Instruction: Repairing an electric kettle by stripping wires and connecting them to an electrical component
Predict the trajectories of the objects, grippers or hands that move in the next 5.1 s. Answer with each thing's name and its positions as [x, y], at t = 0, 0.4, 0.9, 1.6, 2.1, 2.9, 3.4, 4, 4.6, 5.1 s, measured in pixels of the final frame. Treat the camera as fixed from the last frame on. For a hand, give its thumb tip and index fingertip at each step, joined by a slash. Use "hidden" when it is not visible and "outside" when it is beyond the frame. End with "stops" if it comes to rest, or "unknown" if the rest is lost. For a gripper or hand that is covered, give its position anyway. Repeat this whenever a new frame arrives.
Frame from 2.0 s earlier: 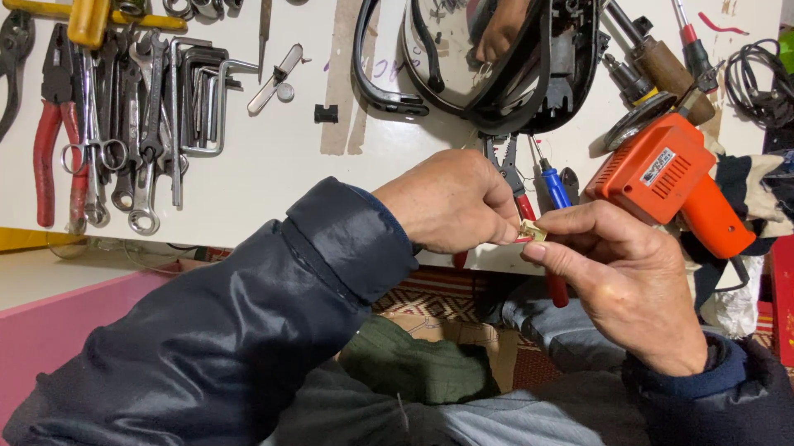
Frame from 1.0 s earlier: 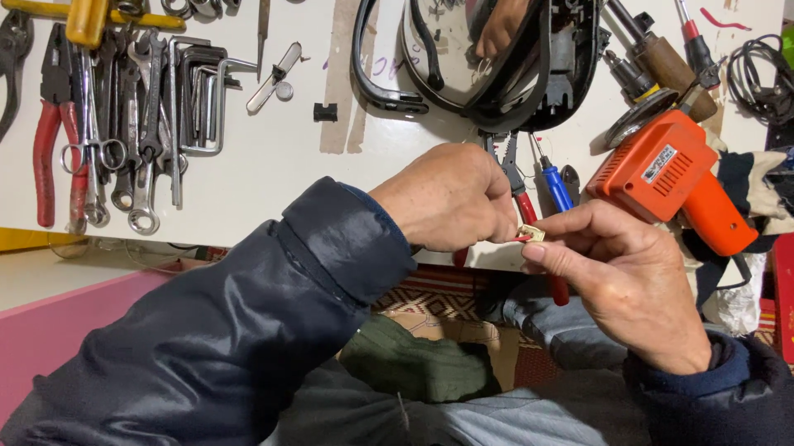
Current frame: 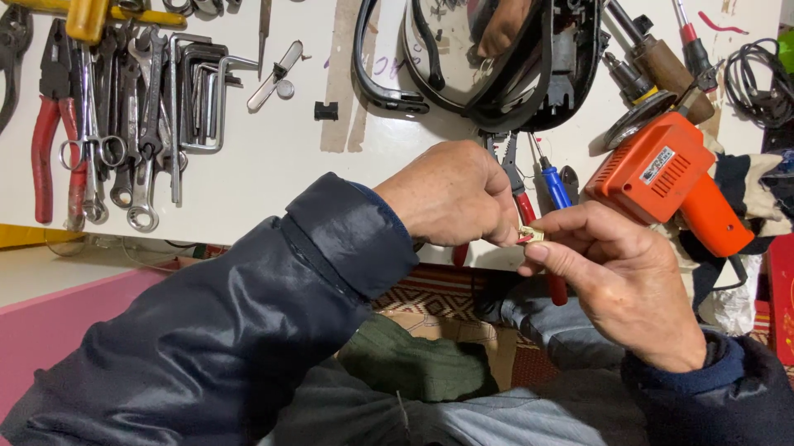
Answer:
left hand: [498, 235]/[511, 242] [517, 234]/[509, 238] [525, 219]/[526, 224] [516, 219]/[511, 231] [515, 230]/[513, 235] [497, 239]/[507, 241] [512, 235]/[506, 242] [512, 234]/[510, 240] [503, 223]/[501, 243] [516, 219]/[515, 233]
right hand: [529, 254]/[530, 241] [532, 253]/[537, 237] [538, 246]/[541, 236] [535, 250]/[543, 231] [535, 251]/[536, 240] [528, 258]/[530, 241] [528, 258]/[534, 237] stops

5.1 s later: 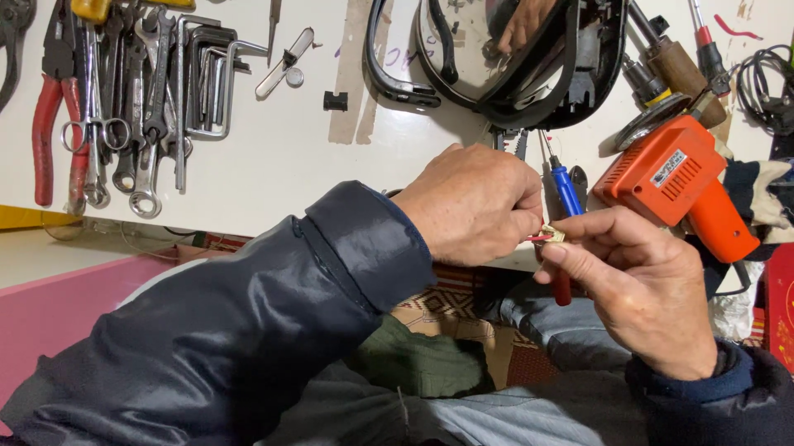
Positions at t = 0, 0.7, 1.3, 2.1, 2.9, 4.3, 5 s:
small cream electrical switch component: [552, 234] [554, 234] [552, 247] [543, 249] [563, 227] hidden [540, 251]
left hand: [528, 217]/[525, 231] [547, 223]/[547, 227] [564, 243]/[567, 233] [536, 240]/[530, 245] [543, 221]/[533, 229] [527, 228]/[521, 236] [537, 239]/[531, 248]
right hand: [547, 253]/[547, 239] [546, 251]/[554, 232] [541, 253]/[553, 246] [536, 263]/[541, 250] [556, 251]/[570, 227] [555, 245]/[552, 242] [558, 251]/[549, 254]

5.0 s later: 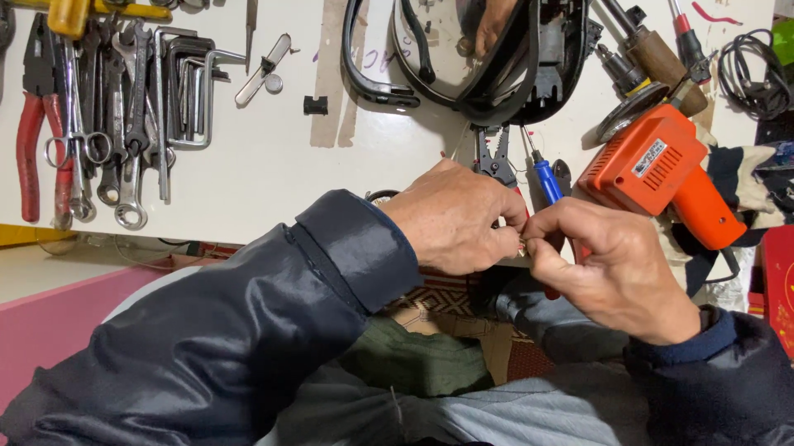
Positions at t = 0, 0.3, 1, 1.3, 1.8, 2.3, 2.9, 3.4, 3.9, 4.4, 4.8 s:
small cream electrical switch component: [522, 247] [527, 242] [529, 240] [529, 236] [536, 233] [544, 231] [553, 226] [560, 221] [567, 216] [571, 209] [566, 208]
short red and black wire lead: [508, 225] [501, 222] [507, 220] [507, 220] [505, 223] [530, 221] [538, 217] [556, 220] [555, 219] [543, 205] [559, 217]
left hand: [518, 235]/[515, 244] [516, 234]/[512, 247] [523, 234]/[514, 244] [523, 230]/[517, 240] [520, 239]/[518, 242] [538, 235]/[541, 223] [545, 225]/[539, 213] [552, 213]/[562, 205] [552, 216]/[562, 210] [555, 213]/[553, 205] [557, 215]/[558, 218]
right hand: [539, 246]/[531, 249] [536, 244]/[536, 253] [537, 242]/[535, 253] [533, 236]/[536, 249] [537, 237]/[538, 241] [562, 237]/[559, 242] [567, 224]/[573, 235] [569, 235]/[567, 244] [569, 236]/[566, 238] [580, 234]/[581, 185] [570, 227]/[566, 200]

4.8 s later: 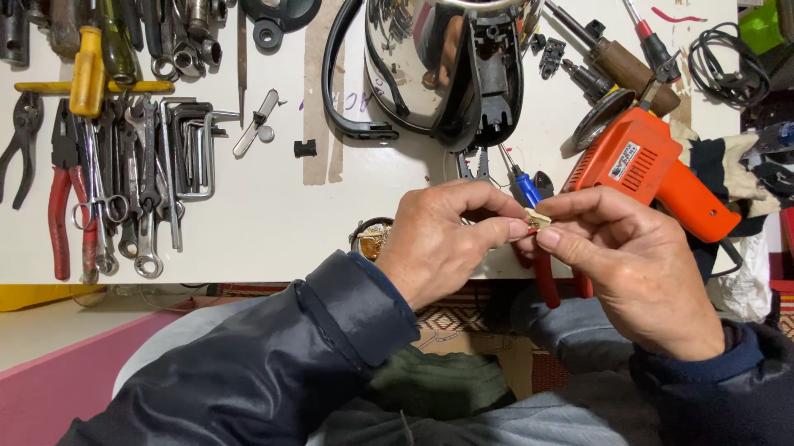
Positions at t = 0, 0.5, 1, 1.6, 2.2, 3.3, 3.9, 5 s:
small cream electrical switch component: [537, 219] [535, 222] [538, 224] [535, 227] [533, 229] [529, 238] [525, 242] [528, 232]
short red and black wire lead: [527, 229] [522, 230] [522, 232] [520, 233] [513, 227] [512, 244] [510, 248] [511, 234]
left hand: [525, 227]/[527, 230] [515, 221]/[519, 222] [519, 220]/[516, 223] [512, 221]/[510, 225] [506, 230]/[513, 228] [508, 228]/[512, 234] [500, 233]/[506, 240] [507, 239]/[524, 221]
right hand: [545, 237]/[540, 211] [539, 236]/[536, 221] [539, 243]/[539, 217] [536, 244]/[539, 217] [539, 241]/[532, 226] [532, 252]/[527, 233] [530, 255]/[521, 243] [532, 246]/[528, 226]

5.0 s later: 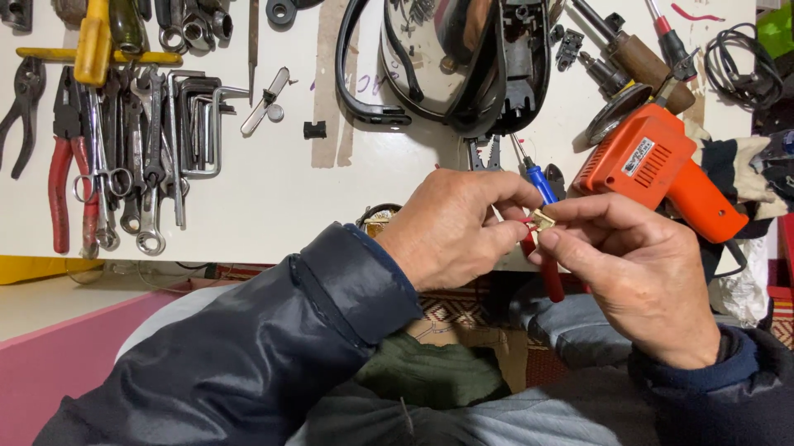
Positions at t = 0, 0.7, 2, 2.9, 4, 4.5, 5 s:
small cream electrical switch component: [542, 221] [500, 203] [517, 183] [514, 183] [518, 189] [518, 195] [545, 198]
blue-handled screwdriver: [537, 180] [541, 182] [570, 243] [575, 261] [568, 260] [560, 228] [596, 217]
short red and black wire lead: [525, 222] [486, 200] [498, 181] [496, 186] [494, 188] [490, 193] [520, 202]
left hand: [522, 227]/[538, 209] [503, 216]/[504, 200] [524, 203]/[512, 181] [519, 199]/[514, 171] [524, 203]/[522, 176] [522, 211]/[521, 187] [536, 218]/[532, 197]
right hand: [546, 235]/[542, 215] [547, 206]/[563, 188] [571, 256]/[562, 256] [555, 266]/[550, 224] [550, 273]/[544, 231] [568, 257]/[555, 220] [558, 206]/[545, 215]

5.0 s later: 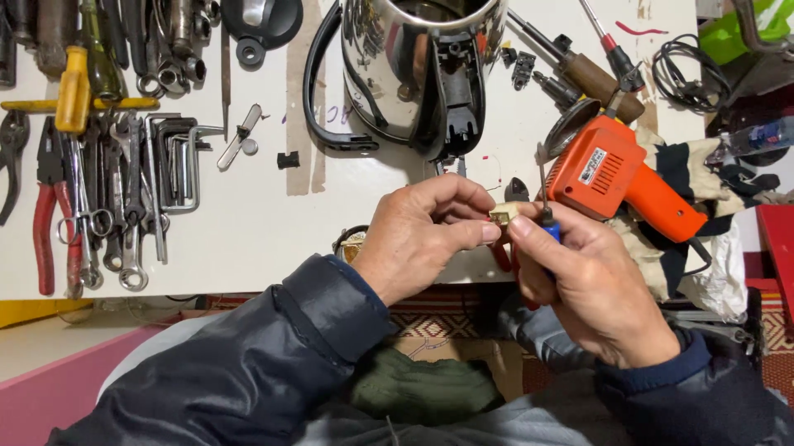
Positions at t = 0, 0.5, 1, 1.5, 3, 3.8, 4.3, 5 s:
small cream electrical switch component: [504, 214] [511, 214] [512, 221] [506, 223] [511, 241] [504, 243] [512, 237] [517, 241]
blue-handled screwdriver: [550, 230] [556, 229] [555, 227] [546, 226] [557, 238] [552, 241] [558, 241] [564, 245]
short red and black wire lead: [481, 219] [449, 226] [501, 226] hidden [497, 249] [492, 253] hidden hidden
left hand: [497, 234]/[492, 214] [502, 226]/[494, 220] [494, 225]/[488, 228] [495, 230]/[486, 231] [488, 242]/[487, 245] [482, 247]/[477, 245] [512, 245]/[483, 255] [506, 245]/[488, 242]
right hand: [515, 221]/[505, 230] [516, 225]/[513, 224] [520, 229]/[511, 232] [515, 229]/[491, 214] [515, 255]/[503, 228] [514, 252]/[496, 234] [510, 250]/[508, 235] [518, 255]/[514, 234]

